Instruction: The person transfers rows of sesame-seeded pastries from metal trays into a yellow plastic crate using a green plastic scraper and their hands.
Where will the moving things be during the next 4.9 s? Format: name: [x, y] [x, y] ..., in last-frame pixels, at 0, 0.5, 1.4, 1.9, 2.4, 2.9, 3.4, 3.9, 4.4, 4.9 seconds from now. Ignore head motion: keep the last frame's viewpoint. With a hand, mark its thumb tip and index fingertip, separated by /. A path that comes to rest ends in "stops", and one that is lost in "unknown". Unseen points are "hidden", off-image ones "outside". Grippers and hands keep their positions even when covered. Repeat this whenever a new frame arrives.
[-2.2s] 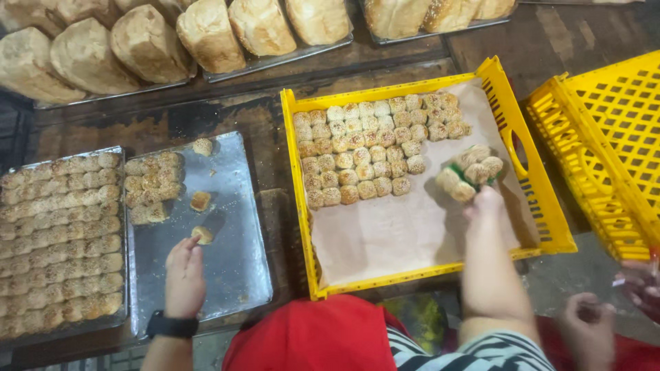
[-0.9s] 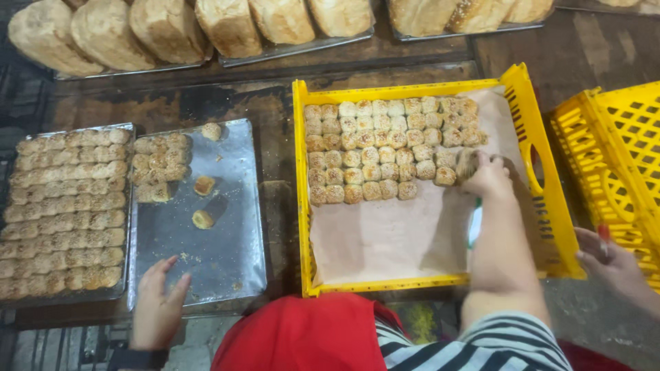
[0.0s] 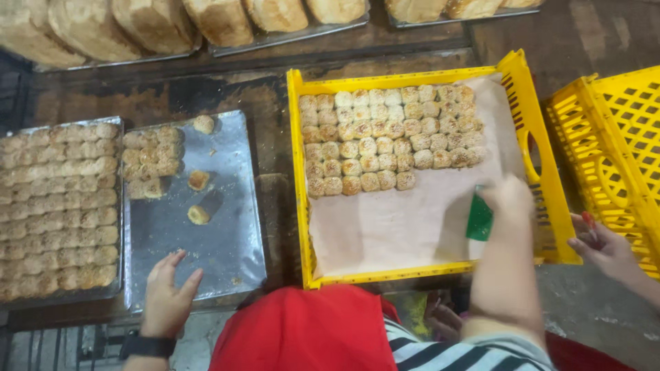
green plastic scraper: [481, 216] [483, 207] [224, 202] [224, 202] [224, 202] [224, 202] [224, 202] [224, 202] [224, 202] [216, 199]
single sesame pastry: [198, 214] [174, 227] hidden hidden [125, 221] [175, 190] [351, 176] [465, 161] [428, 165] [369, 171]
single browned sesame pastry: [199, 180] [199, 180] [183, 204] [173, 218] [186, 211] [429, 167] stops
single sesame pastry: [204, 124] [204, 124] [204, 124] [212, 152] [288, 154] [366, 157] [446, 160] stops
left hand: [198, 274]/[181, 255] [208, 256]/[193, 224] [168, 228]/[162, 215] [169, 233]/[152, 202] [156, 234]/[151, 222] [196, 208]/[191, 186] [353, 190]/[347, 157] [244, 238]/[211, 200] [138, 287]/[82, 275] [129, 250]/[94, 220]
right hand: [477, 195]/[498, 188] [483, 212]/[490, 213] [173, 204]/[164, 194] [197, 166]/[191, 157] [185, 214]/[179, 199] [434, 172]/[441, 155] [377, 180]/[376, 160] [464, 165]/[475, 152] [457, 152]/[459, 148] [218, 216]/[216, 175]

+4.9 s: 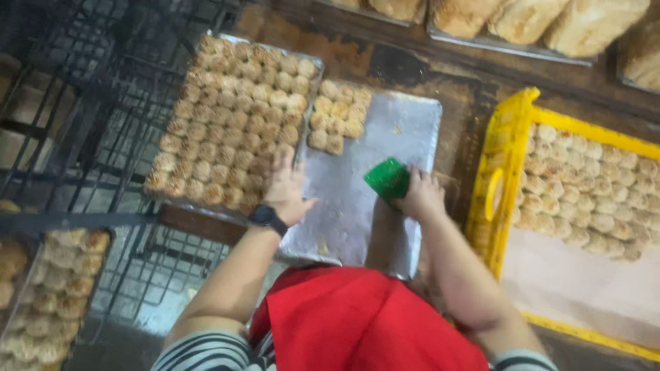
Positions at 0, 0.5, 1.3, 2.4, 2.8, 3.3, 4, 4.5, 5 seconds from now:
green plastic scraper: [389, 179] [416, 133] hidden [336, 165] [358, 184] [407, 179] [378, 146] [380, 199] [393, 210]
clump of six sesame pastries: [348, 109] [348, 109] [351, 107] [349, 108] [351, 96] [359, 118] [355, 187] [380, 224] [381, 221]
clump of four sesame pastries: [327, 134] [327, 134] [328, 134] [325, 133] [344, 140] [343, 153] [330, 198] [340, 216] [349, 234]
left hand: [316, 198]/[300, 156] [337, 141]/[322, 88] [328, 110]/[315, 85] [308, 139]/[315, 114] [319, 131]/[321, 102] [349, 124]/[347, 100] [341, 218]/[316, 186] [367, 258]/[362, 222] [358, 251]/[360, 220]
right hand: [395, 201]/[412, 162] [419, 137]/[425, 132] [356, 122]/[353, 108] [347, 159]/[354, 150] [374, 171]/[371, 168] [416, 184]/[421, 178] [397, 144]/[395, 134] [400, 215]/[403, 206] [398, 224]/[392, 216]

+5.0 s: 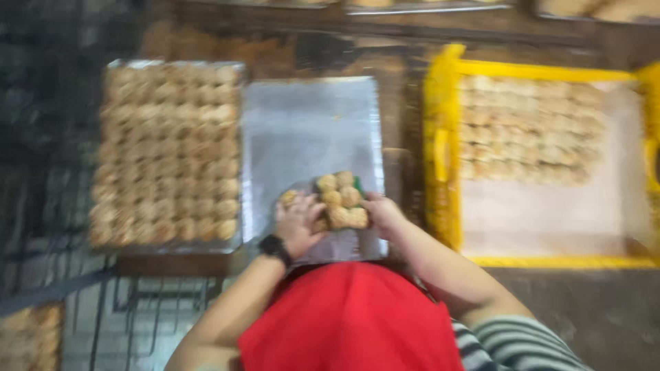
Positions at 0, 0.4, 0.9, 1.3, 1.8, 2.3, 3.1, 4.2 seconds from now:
green plastic scraper: [354, 187] [396, 164] [471, 196] [495, 208] [485, 198] [565, 198] [356, 174] [366, 176]
clump of six sesame pastries: [342, 201] [412, 158] [469, 206] [481, 213] [473, 189] stops
clump of four sesame pastries: [315, 222] [317, 204] [313, 201] [313, 201] [313, 201] [313, 201] [303, 220] [333, 205]
single sesame pastry: hidden [327, 219] [325, 218] [325, 218] [325, 218] [325, 218] [325, 218] [613, 172]
left hand: [327, 235]/[321, 205] [338, 229]/[328, 193] [452, 240]/[459, 201] [487, 253]/[481, 229] [490, 230]/[494, 222] [421, 192]/[430, 165] [303, 232]/[300, 197] [344, 248]/[307, 219]
right hand: [359, 199]/[353, 193] [433, 167]/[425, 158] [494, 212]/[488, 201] [533, 219]/[532, 209] [525, 213]/[524, 204] [586, 222]/[597, 202] [354, 207]/[349, 196] [624, 176]/[631, 172]

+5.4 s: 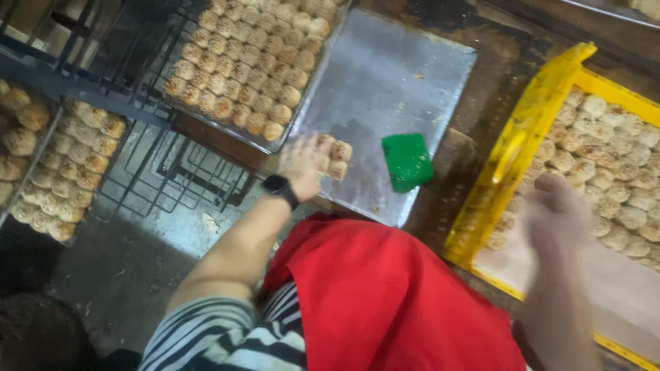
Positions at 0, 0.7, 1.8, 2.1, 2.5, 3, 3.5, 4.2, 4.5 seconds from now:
green plastic scraper: [407, 162] [407, 162] [407, 162] [407, 162] [407, 162] [406, 139] [411, 153] [342, 154] [335, 146]
metal tray full of sesame pastries: [253, 57] [253, 57] [253, 57] [253, 57] [253, 57] [253, 57] [257, 50] [251, 39] [250, 28]
clump of four sesame pastries: [332, 158] [323, 156] [543, 225] [540, 222] [534, 218] stops
left hand: [316, 174]/[324, 138] [317, 172]/[323, 122] [407, 215]/[414, 172] [366, 210]/[364, 170] [288, 188]/[272, 155] [225, 130]/[231, 133] [237, 132]/[240, 136] [253, 124]/[255, 127] [252, 118]/[253, 119]
right hand: [530, 197]/[538, 186] [324, 164]/[336, 143] [531, 248]/[581, 216] [533, 244]/[572, 213] [541, 206]/[551, 213] [378, 154]/[404, 130] [385, 162]/[424, 141] [304, 125]/[297, 127] [304, 113]/[308, 114]

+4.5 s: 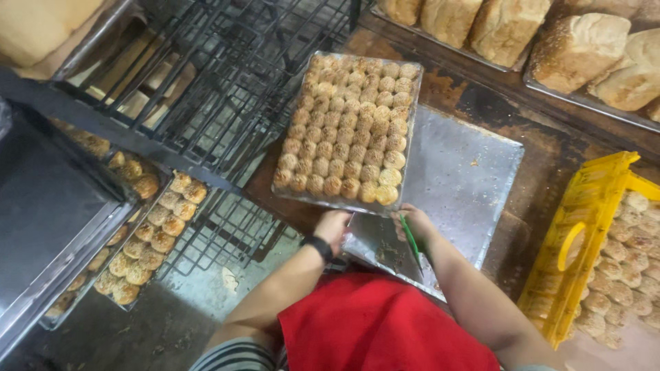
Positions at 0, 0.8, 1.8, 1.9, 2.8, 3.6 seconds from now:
green plastic scraper: [410, 241] [498, 355] [489, 270] [491, 269] [490, 283] hidden
metal tray full of sesame pastries: [350, 132] [463, 198] [471, 201] [471, 200] [459, 188] [513, 192]
block of six sesame pastries: [377, 177] [476, 269] [477, 266] [477, 266] [477, 266] [601, 318]
left hand: [345, 213]/[345, 213] [383, 241]/[384, 207] [458, 292]/[472, 241] [457, 291]/[469, 241] [455, 286]/[471, 228] [544, 277]/[563, 241]
right hand: [394, 213]/[398, 214] [503, 316]/[487, 316] [505, 278]/[515, 274] [502, 275]/[512, 268] [501, 267]/[496, 254] [634, 325]/[618, 300]

